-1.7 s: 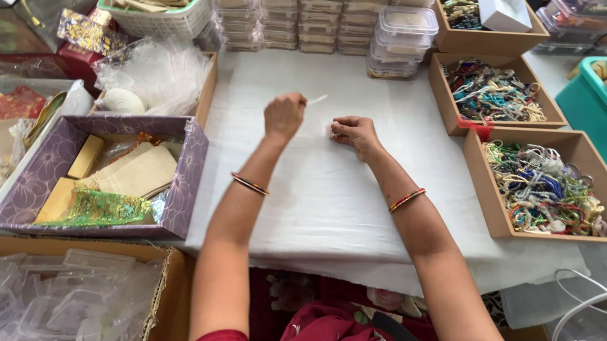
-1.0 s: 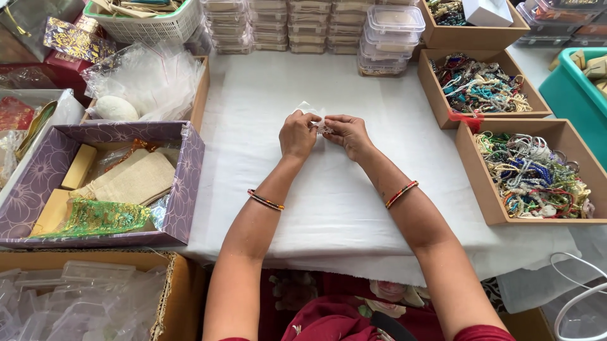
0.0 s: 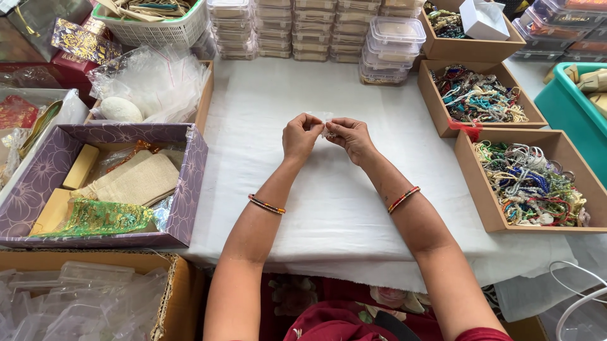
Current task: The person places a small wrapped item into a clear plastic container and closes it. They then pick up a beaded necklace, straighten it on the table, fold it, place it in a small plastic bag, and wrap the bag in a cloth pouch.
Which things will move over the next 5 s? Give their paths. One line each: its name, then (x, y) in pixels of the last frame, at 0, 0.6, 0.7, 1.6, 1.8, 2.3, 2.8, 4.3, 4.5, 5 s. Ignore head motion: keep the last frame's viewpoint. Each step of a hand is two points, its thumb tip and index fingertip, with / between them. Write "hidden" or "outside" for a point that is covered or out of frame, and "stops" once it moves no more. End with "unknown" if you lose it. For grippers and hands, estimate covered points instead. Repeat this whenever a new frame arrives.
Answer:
small clear plastic bag: (321, 119) (314, 127) (314, 126) (310, 128) (308, 131) (307, 127) (305, 128) (321, 137) (313, 133) (322, 141)
pale beaded necklace: (326, 132) (337, 115) (336, 109) (311, 122) (307, 132) (311, 128) (304, 130) (322, 142) (315, 134) (324, 141)
left hand: (321, 123)/(319, 125) (330, 145)/(318, 119) (332, 145)/(318, 120) (329, 134)/(321, 114) (331, 138)/(315, 108) (326, 140)/(306, 98) (321, 135)/(282, 90) (311, 130)/(313, 128) (299, 130)/(307, 126) (148, 146)/(135, 137)
right hand: (330, 123)/(328, 123) (340, 112)/(338, 108) (338, 108)/(339, 101) (308, 122)/(314, 114) (302, 121)/(311, 123) (298, 111)/(297, 107) (307, 124)/(312, 121) (328, 129)/(323, 121) (318, 144)/(319, 128) (326, 129)/(324, 130)

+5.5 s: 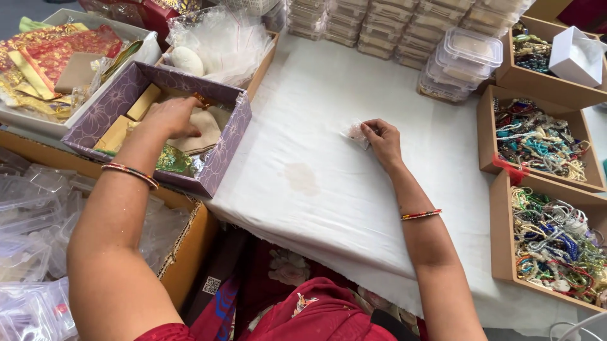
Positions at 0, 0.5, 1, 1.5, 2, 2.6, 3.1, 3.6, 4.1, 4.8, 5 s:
small clear plastic bag: (356, 134) (366, 123) (395, 119) (367, 130) hidden hidden hidden hidden hidden hidden hidden
pale beaded necklace: (357, 134) (367, 125) (395, 124) hidden hidden hidden hidden hidden hidden hidden hidden
beige cloth pouch: (194, 131) (337, 58) (352, 106) (352, 107) (363, 101) (371, 114) (364, 113) (396, 99) (378, 128) (383, 124) (387, 123)
left hand: (200, 135)/(199, 108) (329, 44)/(321, 30) (360, 134)/(359, 123) (349, 114)/(348, 114) (366, 129)/(378, 120) (362, 129)/(373, 125) (357, 94)/(363, 90) (367, 88)/(365, 89) (340, 138)/(363, 127) (370, 136)/(377, 124) (373, 141)/(383, 123)
right hand: (362, 125)/(361, 125) (376, 119)/(374, 120) (410, 116)/(411, 118) (370, 127)/(375, 126) (377, 127)/(379, 128) (371, 138)/(381, 117) (384, 107)/(393, 93) (411, 89)/(410, 82) (400, 160)/(391, 139) (375, 160)/(377, 143) (384, 150)/(380, 142)

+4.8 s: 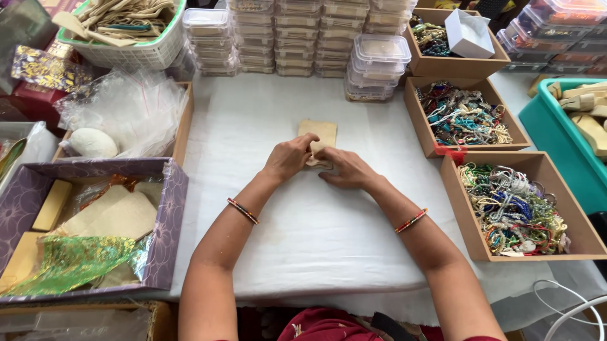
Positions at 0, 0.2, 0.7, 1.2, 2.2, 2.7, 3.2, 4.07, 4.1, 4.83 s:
beige cloth pouch: (318, 139) (321, 137) (324, 156) (320, 159) (330, 159) (332, 146) (333, 150) (326, 143) (327, 143) (319, 134)
left hand: (311, 151)/(313, 139) (314, 156)/(319, 137) (311, 149)/(316, 121) (312, 146)/(315, 132) (322, 150)/(310, 141) (322, 157)/(321, 155) (326, 154)/(329, 137) (320, 148)/(320, 144) (320, 147)/(321, 146) (320, 145)/(316, 127)
right hand: (323, 174)/(319, 157) (328, 162)/(322, 155) (327, 155)/(325, 143) (324, 151)/(325, 143) (334, 142)/(339, 127) (349, 128)/(339, 130) (342, 137)/(338, 140) (331, 148)/(330, 135) (332, 148)/(330, 136) (335, 155)/(334, 135)

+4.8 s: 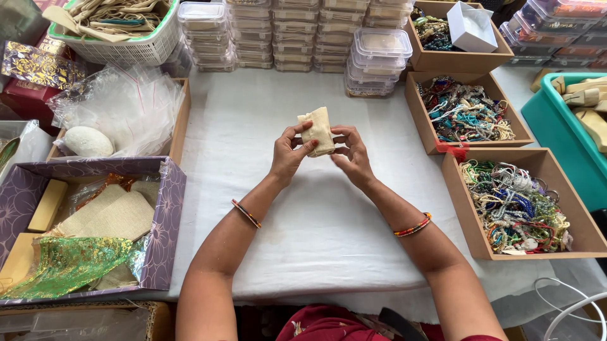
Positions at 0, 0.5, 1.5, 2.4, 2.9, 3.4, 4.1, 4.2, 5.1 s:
beige cloth pouch: (317, 132) (322, 137) (318, 143) (330, 158) (320, 141) (321, 149) (325, 152) stops
left hand: (318, 142)/(314, 124) (321, 145)/(323, 128) (325, 149)/(317, 125) (332, 173)/(336, 136) (306, 144)/(313, 123) (315, 152)/(312, 136) (315, 152)/(326, 144) (315, 152)/(323, 144) (317, 156)/(325, 139)
right hand: (333, 153)/(332, 132) (331, 148)/(336, 137) (331, 154)/(331, 140) (346, 129)/(338, 135) (324, 153)/(321, 141) (337, 141)/(333, 135) (337, 145)/(336, 142) (336, 148)/(335, 146) (331, 146)/(327, 147)

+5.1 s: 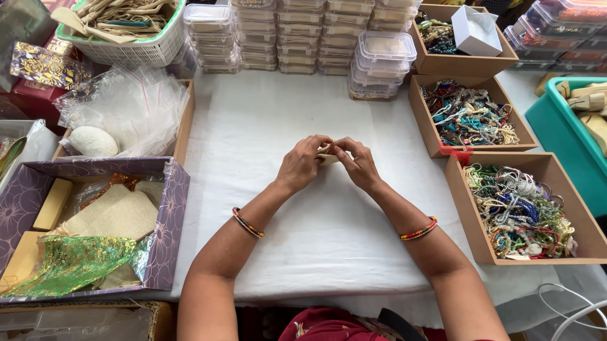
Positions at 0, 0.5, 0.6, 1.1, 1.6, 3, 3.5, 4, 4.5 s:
left hand: (320, 159)/(328, 142) (320, 162)/(327, 127) (323, 161)/(323, 124) (324, 155)/(319, 123) (316, 141)/(308, 125) (319, 154)/(318, 150) (321, 161)/(315, 147) (324, 161)/(318, 151) (324, 164)/(318, 155)
right hand: (335, 148)/(331, 150) (321, 162)/(325, 157) (322, 164)/(323, 154) (333, 153)/(329, 142) (342, 144)/(340, 139) (328, 158)/(330, 148) (328, 160)/(330, 150) stops

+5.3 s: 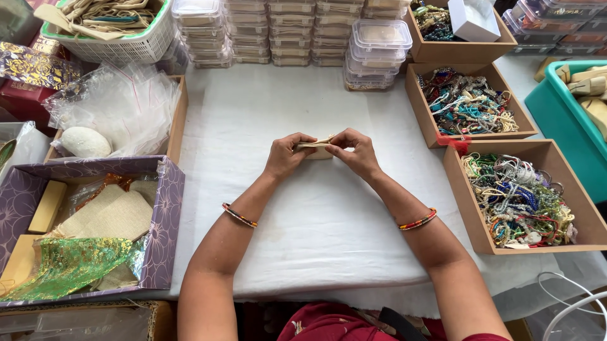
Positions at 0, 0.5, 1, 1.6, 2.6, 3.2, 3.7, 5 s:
left hand: (314, 149)/(315, 141) (314, 151)/(322, 142) (309, 147)/(314, 137) (307, 158)/(308, 154) (310, 153)/(312, 153) (320, 147)/(318, 144) outside outside
right hand: (328, 147)/(333, 142) (324, 155)/(330, 139) (327, 151)/(332, 138) (321, 160)/(325, 148) (330, 151)/(324, 151) (334, 146)/(324, 139) (337, 155)/(330, 152) (332, 153)/(327, 150)

